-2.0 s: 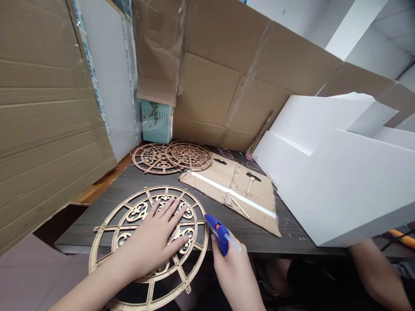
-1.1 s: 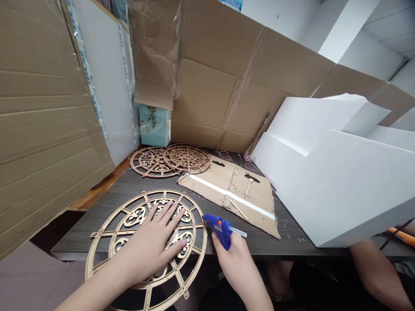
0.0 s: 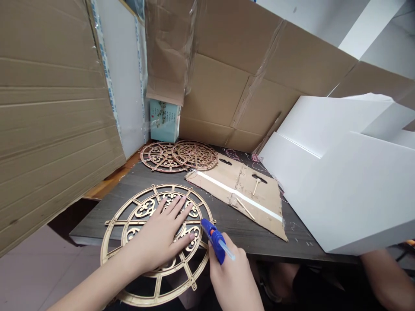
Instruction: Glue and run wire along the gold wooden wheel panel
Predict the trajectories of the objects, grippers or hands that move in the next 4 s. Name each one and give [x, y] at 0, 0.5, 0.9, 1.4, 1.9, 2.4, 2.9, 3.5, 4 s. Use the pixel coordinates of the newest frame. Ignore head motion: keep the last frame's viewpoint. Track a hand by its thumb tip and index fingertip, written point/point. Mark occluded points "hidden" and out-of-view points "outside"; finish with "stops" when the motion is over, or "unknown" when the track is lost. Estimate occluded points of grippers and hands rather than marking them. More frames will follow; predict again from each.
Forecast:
blue hot glue gun: [215, 238] [213, 225] [214, 225] [211, 217] [210, 216] [214, 211] stops
right hand: [213, 243]/[208, 247] [209, 230]/[204, 231] [210, 229]/[204, 227] [207, 220]/[202, 225] [204, 221]/[200, 218] [208, 216]/[206, 218] stops

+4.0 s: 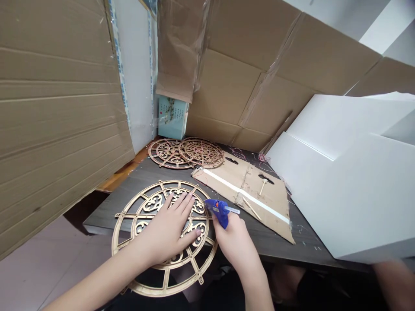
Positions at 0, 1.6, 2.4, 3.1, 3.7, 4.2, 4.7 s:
blue hot glue gun: [219, 209] hidden [228, 197] [224, 200] [227, 200] [225, 201] [228, 202]

